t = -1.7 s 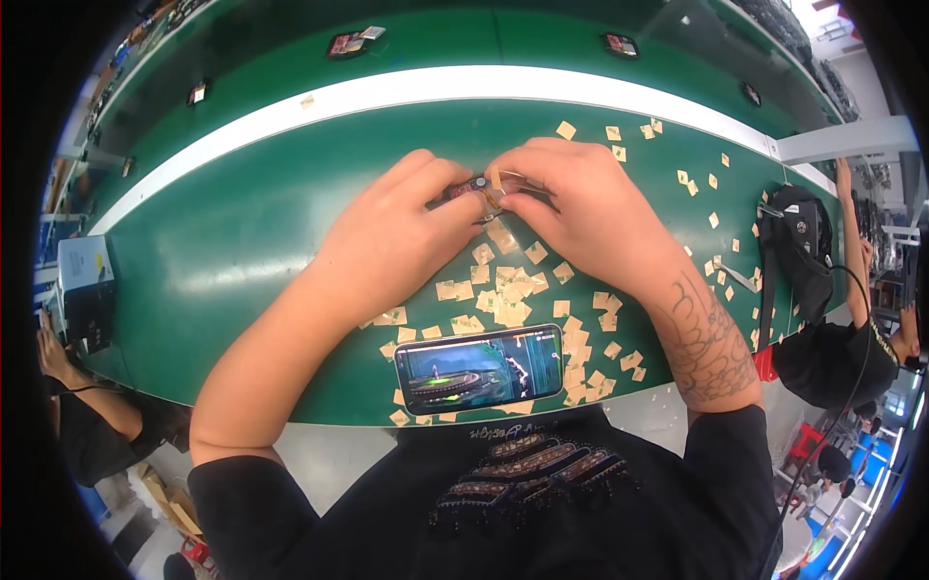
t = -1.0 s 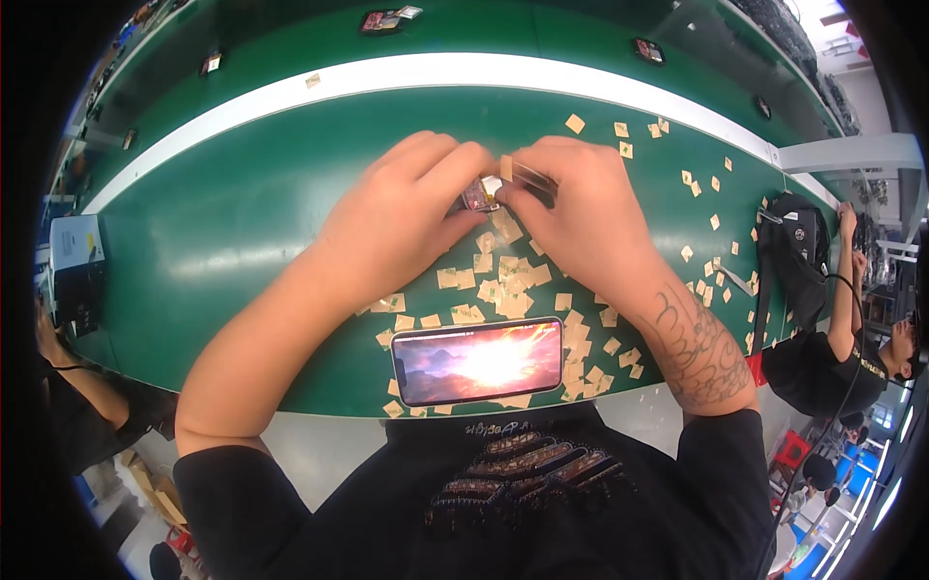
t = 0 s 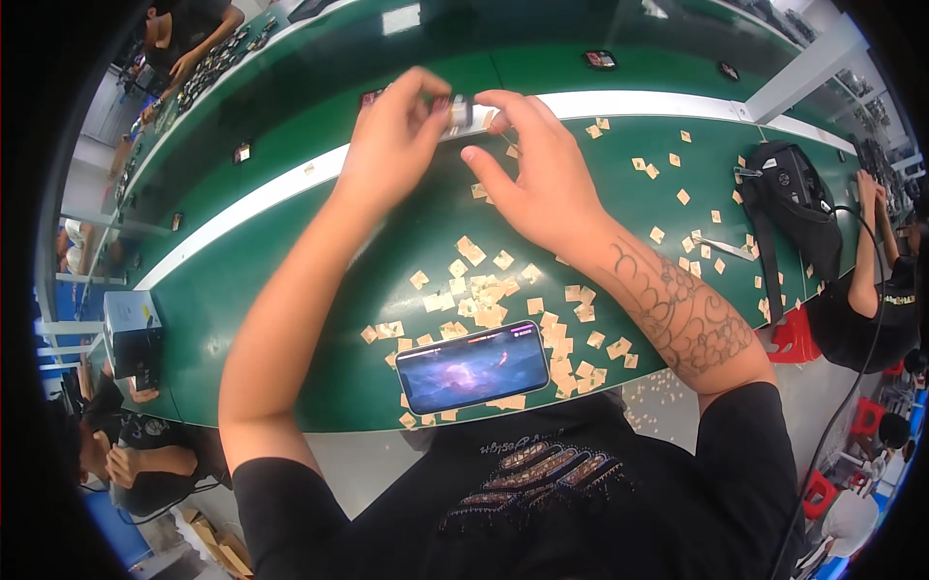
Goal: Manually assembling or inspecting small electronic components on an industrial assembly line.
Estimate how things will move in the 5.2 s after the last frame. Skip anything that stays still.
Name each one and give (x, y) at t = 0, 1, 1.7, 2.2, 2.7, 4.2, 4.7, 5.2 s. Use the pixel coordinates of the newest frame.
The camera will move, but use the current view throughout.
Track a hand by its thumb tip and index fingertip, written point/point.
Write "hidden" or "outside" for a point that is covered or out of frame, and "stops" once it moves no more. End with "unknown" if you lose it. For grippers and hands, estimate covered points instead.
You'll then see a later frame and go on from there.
small black module with red circuit board: (462, 117) (569, 52) stops
small black module with red circuit board: (372, 99) (394, 98) (426, 203) (444, 214) (428, 209) (440, 219) stops
metal tweezers: hidden hidden hidden hidden (475, 202) (498, 193) (488, 200) (482, 203)
left hand: (446, 115)/(443, 98) (408, 112)/(404, 67) (424, 233)/(422, 154) (435, 238)/(439, 168) (432, 236)/(420, 163) (429, 247)/(440, 222) (424, 247)/(435, 216) (428, 246)/(430, 214)
right hand: (469, 154)/(483, 106) (469, 153)/(473, 153) (466, 215)/(445, 209) (489, 225)/(464, 201) (469, 210)/(460, 200) (473, 211)/(465, 197) (469, 207)/(455, 194) (466, 213)/(452, 197)

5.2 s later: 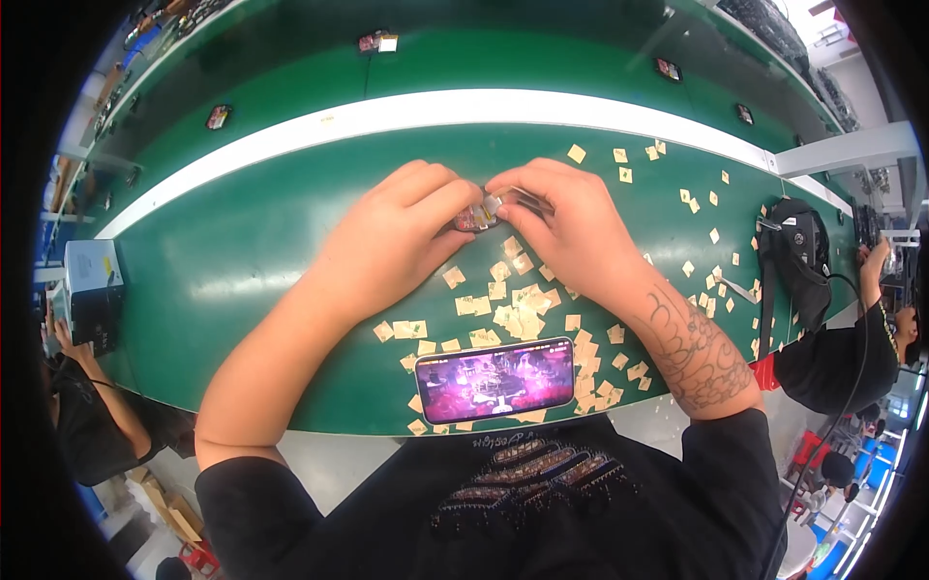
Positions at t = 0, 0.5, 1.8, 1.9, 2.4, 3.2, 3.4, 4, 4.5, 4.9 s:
small black module with red circuit board: (479, 213) (470, 217) (471, 213) (468, 215) (486, 220) (488, 224) (491, 222) (493, 206) (477, 107) (505, 79)
small black module with red circuit board: (374, 42) (374, 42) (374, 42) (374, 42) (374, 42) (374, 42) (374, 42) (374, 42) (374, 42) (531, 36)
metal tweezers: (528, 200) (523, 196) (526, 199) (519, 202) (518, 191) (524, 209) (532, 193) (527, 169) (522, 149) (518, 164)
left hand: (458, 236)/(473, 202) (459, 234)/(471, 188) (463, 233)/(472, 188) (465, 235)/(476, 190) (465, 231)/(475, 186) (463, 235)/(476, 197) (467, 242)/(483, 183) (464, 224)/(465, 189) (446, 118)/(443, 93) (502, 39)/(501, 9)
right hand: (508, 207)/(496, 187) (495, 202)/(486, 184) (500, 211)/(486, 189) (495, 210)/(488, 194) (503, 195)/(496, 177) (500, 211)/(494, 201) (511, 207)/(501, 181) (490, 214)/(478, 196) (512, 167)/(516, 144) (500, 158)/(496, 150)

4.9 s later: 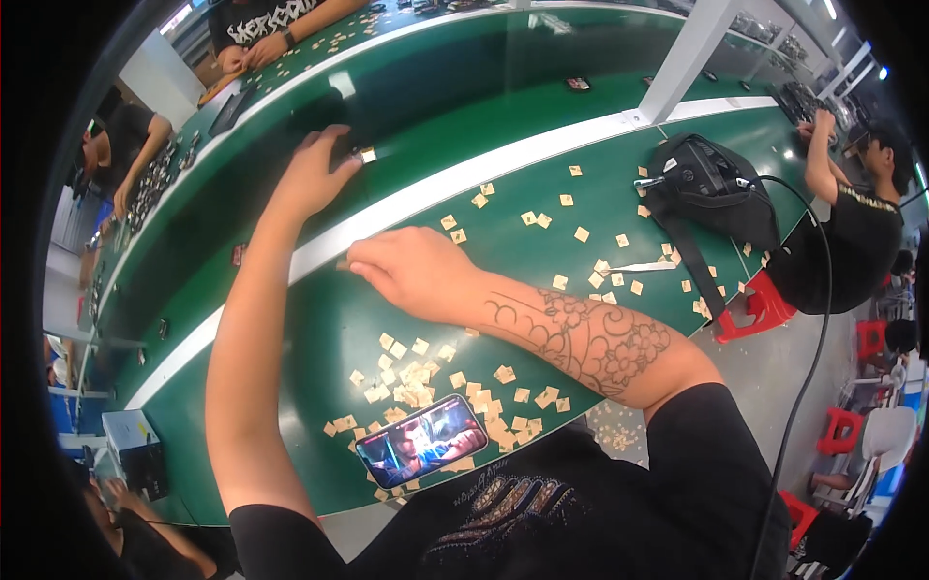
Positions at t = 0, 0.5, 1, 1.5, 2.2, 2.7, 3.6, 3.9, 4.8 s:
small black module with red circuit board: (316, 226) (321, 190) stops
small black module with red circuit board: (356, 155) (343, 242) (300, 325) (291, 331) (315, 334) (312, 330) (308, 336) (313, 335) (282, 222)
metal tweezers: (376, 268) (380, 283) (384, 298) (402, 283) (407, 283) (407, 281) (402, 301) (393, 286) hidden
left hand: (352, 159)/(343, 133) (370, 238)/(369, 180) (375, 332)/(358, 262) (379, 334)/(355, 262) (368, 342)/(365, 318) (368, 342)/(366, 317) (373, 341)/(354, 306) (369, 336)/(348, 304) (279, 226)/(273, 215)
right hand: (363, 269)/(362, 263) (378, 248)/(367, 245) (401, 298)/(379, 295) (392, 293)/(386, 285) (390, 298)/(381, 288) (396, 299)/(376, 290) (387, 308)/(377, 303) (378, 302)/(370, 290) (381, 241)/(381, 236)

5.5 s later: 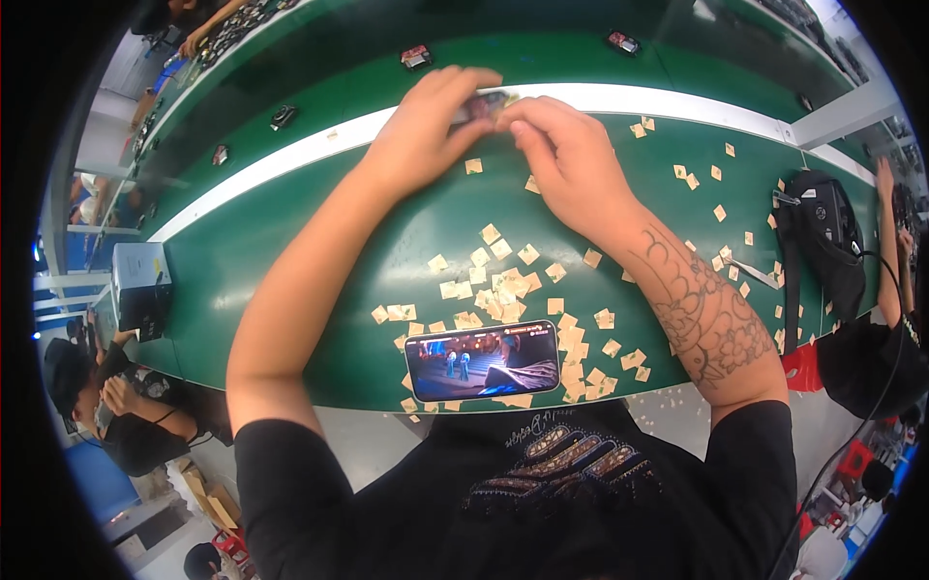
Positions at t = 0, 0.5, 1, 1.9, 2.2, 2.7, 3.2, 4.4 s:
small black module with red circuit board: (486, 106) (482, 189) (482, 191) (489, 208) (481, 212) (477, 203) (470, 202) (459, 45)
metal tweezers: hidden (502, 184) (546, 167) (505, 187) (522, 198) (541, 182) (526, 187) hidden
left hand: (484, 120)/(497, 78) (468, 211)/(481, 140) (470, 217)/(476, 141) (469, 235)/(480, 205) (468, 236)/(468, 200) (477, 226)/(476, 178) (474, 224)/(476, 180) (470, 58)/(459, 36)
right hand: (517, 127)/(502, 123) (519, 189)/(505, 179) (522, 190)/(509, 160) (507, 200)/(499, 182) (502, 204)/(492, 188) (508, 200)/(501, 183) (501, 195)/(498, 187) (507, 142)/(508, 145)

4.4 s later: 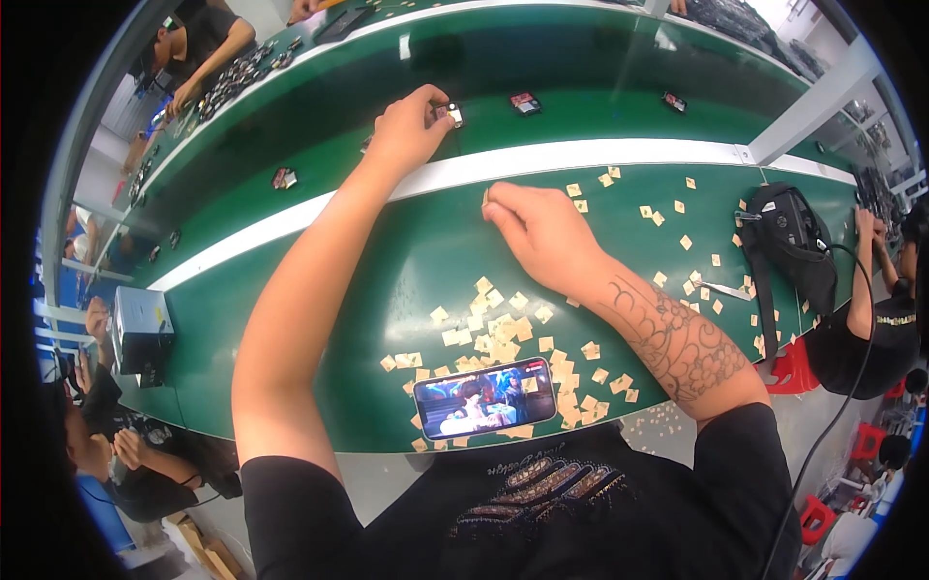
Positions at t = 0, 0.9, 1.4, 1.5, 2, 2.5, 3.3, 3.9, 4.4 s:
small black module with red circuit board: (444, 115) (477, 121) stops
small black module with red circuit board: hidden (413, 143) (448, 210) (449, 215) (458, 239) (457, 239) (458, 240) (459, 243) (468, 246)
metal tweezers: hidden hidden (469, 230) (468, 234) (483, 240) (489, 238) (501, 235) (527, 239) (518, 237)
left hand: (451, 123)/(440, 101) (402, 150)/(401, 138) (441, 236)/(447, 196) (443, 236)/(442, 196) (451, 256)/(454, 215) (451, 264)/(451, 220) (452, 263)/(451, 220) (452, 266)/(455, 226) (453, 272)/(457, 246)
right hand: (491, 202)/(491, 204) (491, 196)/(476, 187) (481, 234)/(462, 225) (482, 238)/(462, 229) (492, 240)/(484, 229) (491, 240)/(484, 231) (488, 237)/(481, 228) (502, 241)/(499, 233) (493, 246)/(484, 226)

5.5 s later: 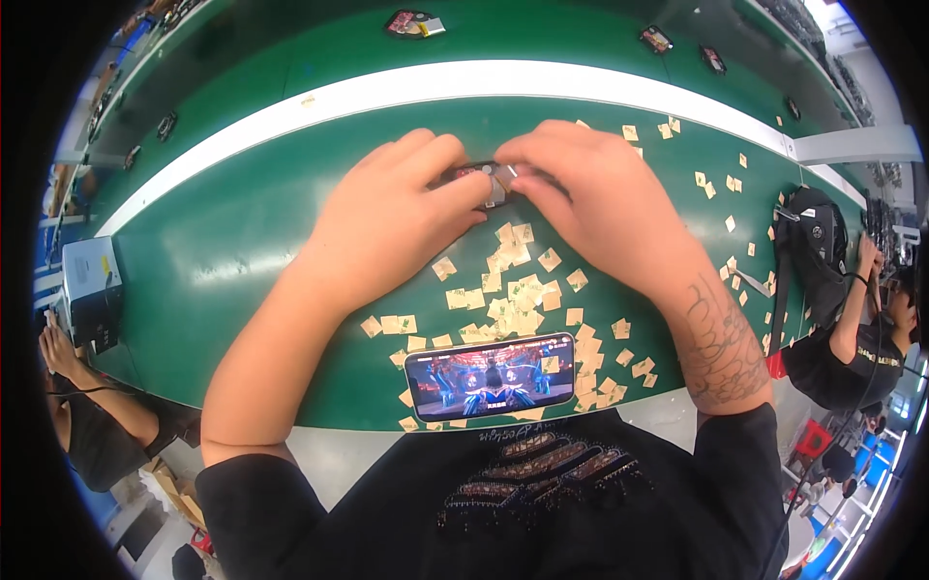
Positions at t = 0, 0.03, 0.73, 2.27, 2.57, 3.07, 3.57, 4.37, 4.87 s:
small black module with red circuit board: (483, 184) (483, 186) (474, 196) hidden hidden outside outside hidden hidden
small black module with red circuit board: (411, 23) (411, 23) (411, 23) (411, 23) (524, 16) (503, 135) (461, 174) (458, 174) (468, 174)
metal tweezers: (540, 175) (534, 178) (535, 187) hidden hidden (508, 138) (503, 165) (539, 148) (540, 144)
left hand: (460, 215)/(473, 190) (461, 215)/(473, 191) (466, 220)/(474, 174) (451, 23)/outside (476, 28)/outside (473, 162)/(499, 87) (457, 194)/(499, 117) (445, 194)/(461, 149) (452, 206)/(471, 174)
right hand: (522, 178)/(508, 160) (519, 181)/(505, 163) (500, 193)/(494, 177) (516, 114)/(504, 104) (513, 119)/(504, 105) (519, 148)/(504, 135) (531, 173)/(523, 165) (510, 164)/(509, 149) (509, 163)/(508, 148)

